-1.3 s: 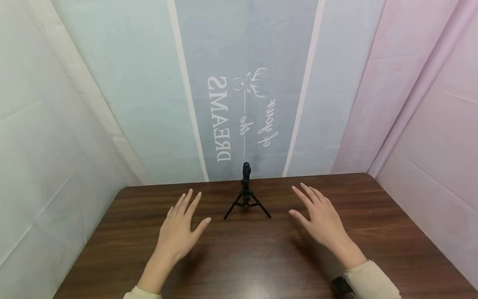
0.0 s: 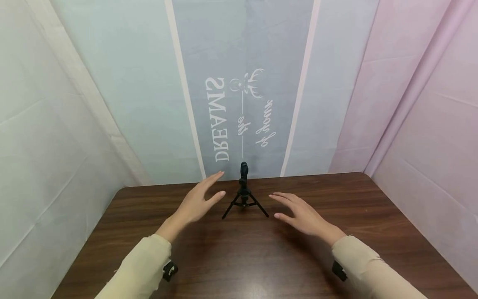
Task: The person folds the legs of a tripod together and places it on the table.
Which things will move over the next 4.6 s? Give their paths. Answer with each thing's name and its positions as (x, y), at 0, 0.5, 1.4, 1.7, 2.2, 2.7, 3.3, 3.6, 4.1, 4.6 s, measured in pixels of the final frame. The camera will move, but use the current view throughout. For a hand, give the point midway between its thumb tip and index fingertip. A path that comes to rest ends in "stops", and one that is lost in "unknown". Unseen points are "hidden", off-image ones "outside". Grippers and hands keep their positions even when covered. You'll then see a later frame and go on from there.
left hand: (227, 184) (235, 175) (250, 171) stops
right hand: (276, 207) (272, 203) (265, 210) (266, 211) stops

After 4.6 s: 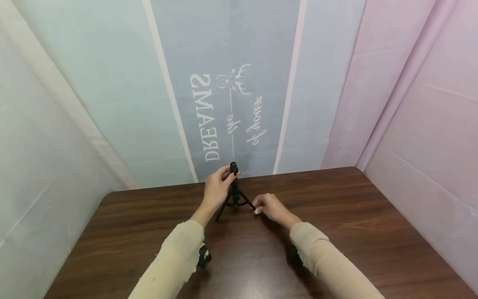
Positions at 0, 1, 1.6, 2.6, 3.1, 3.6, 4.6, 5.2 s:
small black tripod: (235, 190) (232, 189) (230, 188) (230, 187) (224, 187) (219, 186) (225, 193) (230, 199)
left hand: (240, 170) (237, 170) (235, 170) (235, 169) (225, 167) (207, 169) (207, 190) (214, 203)
right hand: (256, 213) (250, 211) (245, 208) (243, 206) (241, 203) (244, 201) (259, 197) (263, 201)

